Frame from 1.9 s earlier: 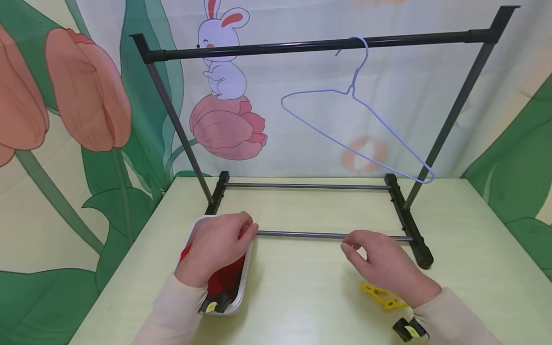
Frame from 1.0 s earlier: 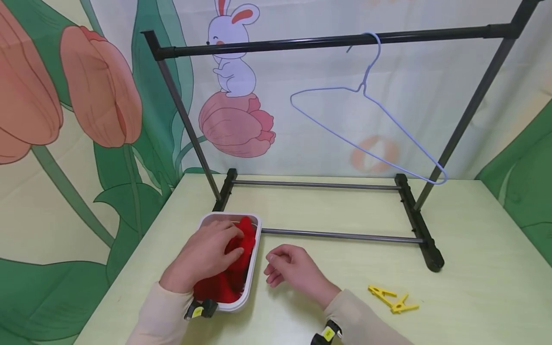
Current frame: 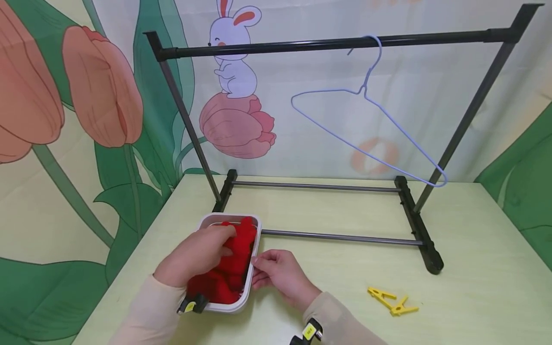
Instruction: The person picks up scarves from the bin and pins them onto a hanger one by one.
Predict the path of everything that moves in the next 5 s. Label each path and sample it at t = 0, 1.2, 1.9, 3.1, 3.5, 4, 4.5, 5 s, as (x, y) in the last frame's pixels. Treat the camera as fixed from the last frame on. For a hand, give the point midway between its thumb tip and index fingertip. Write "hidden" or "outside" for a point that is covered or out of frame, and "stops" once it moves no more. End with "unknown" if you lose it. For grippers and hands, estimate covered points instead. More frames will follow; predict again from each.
red fringed scarf: (228, 266) (218, 232) (216, 226) (229, 235) (228, 234) stops
light blue wire hanger: (366, 122) (366, 122) (366, 122) (365, 120) (365, 120) (375, 102) (367, 134) (330, 191)
left hand: (238, 245) (218, 193) (216, 182) (231, 192) (230, 192) (229, 191) stops
right hand: (253, 254) (253, 255) (278, 253) (411, 169) (410, 168) (425, 160) (421, 195) (383, 239)

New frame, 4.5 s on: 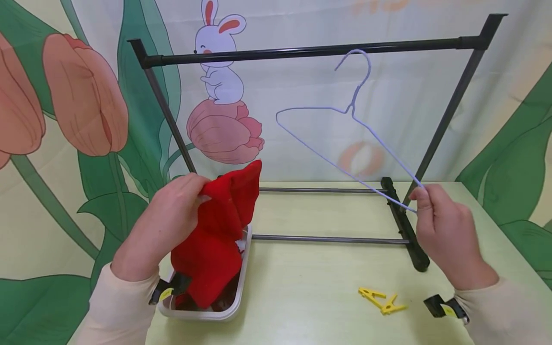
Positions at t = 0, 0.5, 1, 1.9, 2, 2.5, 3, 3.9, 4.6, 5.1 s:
red fringed scarf: (216, 238) (214, 236) (232, 236) (259, 250) (258, 250) (256, 257) (257, 258) (272, 250) (262, 239) (245, 236)
light blue wire hanger: (351, 137) (318, 194) (304, 200) (289, 204) (289, 204) (288, 207) (288, 207) (285, 206) (287, 202) (280, 208)
left hand: (218, 195) (214, 195) (241, 191) (290, 200) (288, 201) (283, 227) (279, 226) (283, 224) (243, 253) (241, 197)
right hand: (404, 194) (370, 239) (359, 243) (345, 255) (344, 255) (345, 255) (345, 256) (340, 253) (342, 250) (330, 254)

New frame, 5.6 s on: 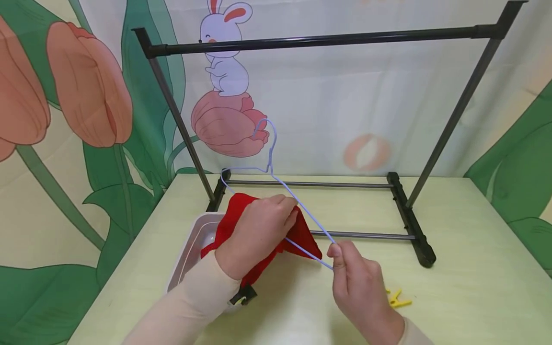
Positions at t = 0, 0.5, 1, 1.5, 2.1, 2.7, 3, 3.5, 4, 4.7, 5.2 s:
red fringed scarf: (259, 240) (253, 246) (253, 245) (248, 239) (265, 229) (277, 241) (281, 240) (282, 246) (275, 237) (289, 221) (304, 254)
light blue wire hanger: (276, 199) (282, 198) (284, 198) (280, 195) (281, 188) (293, 177) (296, 173) (296, 175) (296, 175) (298, 170) (308, 170)
left hand: (293, 211) (239, 202) (243, 209) (236, 188) (259, 172) (260, 191) (267, 207) (266, 214) (261, 186) (269, 157) (279, 179)
right hand: (326, 247) (336, 245) (340, 244) (340, 246) (343, 242) (356, 234) (359, 232) (360, 233) (360, 235) (361, 236) (374, 234)

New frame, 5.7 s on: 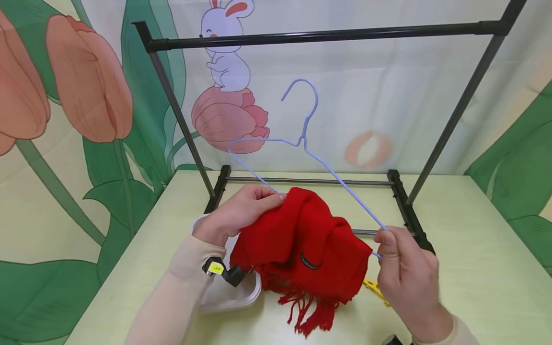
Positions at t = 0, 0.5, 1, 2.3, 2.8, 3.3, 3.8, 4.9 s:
red fringed scarf: (304, 251) (299, 242) (307, 246) (311, 234) (308, 248) (307, 243) (310, 239) (320, 254)
light blue wire hanger: (304, 175) (301, 187) (313, 179) (316, 186) (317, 187) (321, 185) (336, 178) (329, 183)
left hand: (281, 202) (276, 192) (277, 192) (286, 189) (287, 186) (282, 182) (282, 161) (321, 214)
right hand: (370, 233) (365, 237) (377, 235) (379, 240) (386, 239) (386, 239) (400, 237) (401, 237)

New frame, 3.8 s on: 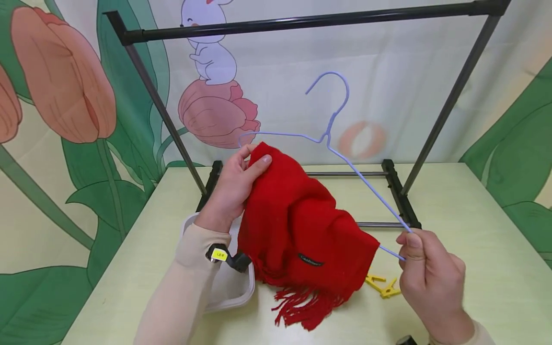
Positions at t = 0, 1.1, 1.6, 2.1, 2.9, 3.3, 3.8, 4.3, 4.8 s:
red fringed scarf: (302, 236) (312, 251) (321, 250) (329, 252) (334, 241) (343, 238) (349, 242) (353, 241) (364, 249)
light blue wire hanger: (326, 172) (319, 179) (315, 181) (336, 179) (349, 172) (362, 170) (364, 169) (373, 169) (377, 173)
left hand: (271, 156) (312, 210) (324, 205) (265, 178) (264, 160) (275, 173) (274, 173) (253, 164) (275, 177)
right hand: (392, 232) (393, 233) (394, 236) (419, 232) (436, 230) (453, 229) (455, 221) (462, 216) (471, 205)

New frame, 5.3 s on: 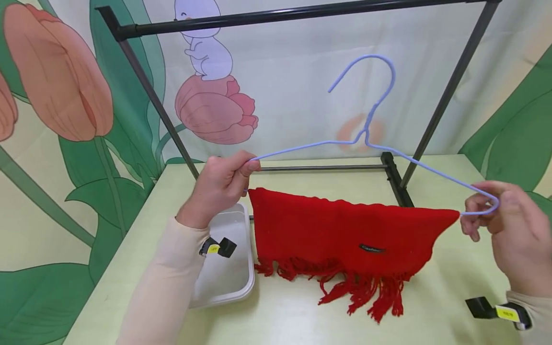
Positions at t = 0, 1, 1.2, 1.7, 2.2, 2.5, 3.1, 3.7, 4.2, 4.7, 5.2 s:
red fringed scarf: (345, 240) (337, 228) (336, 228) (336, 230) (334, 234) (333, 234) (340, 239) (343, 242) (339, 239) (331, 230) (335, 226)
light blue wire hanger: (365, 167) (349, 148) (347, 148) (348, 151) (352, 156) (354, 158) (368, 165) (371, 167) (366, 164) (346, 152) (345, 145)
yellow clothespin: hidden hidden (402, 276) (432, 267) (375, 229) (331, 200) (269, 186) (264, 198) (260, 192) (244, 183) (240, 180)
left hand: (261, 171) (245, 159) (244, 161) (247, 163) (252, 167) (254, 170) (264, 173) (267, 176) (263, 174) (249, 167) (245, 163)
right hand: (461, 192) (382, 267) (392, 270) (428, 256) (383, 219) (338, 195) (274, 178) (262, 187) (269, 182) (380, 261) (386, 256)

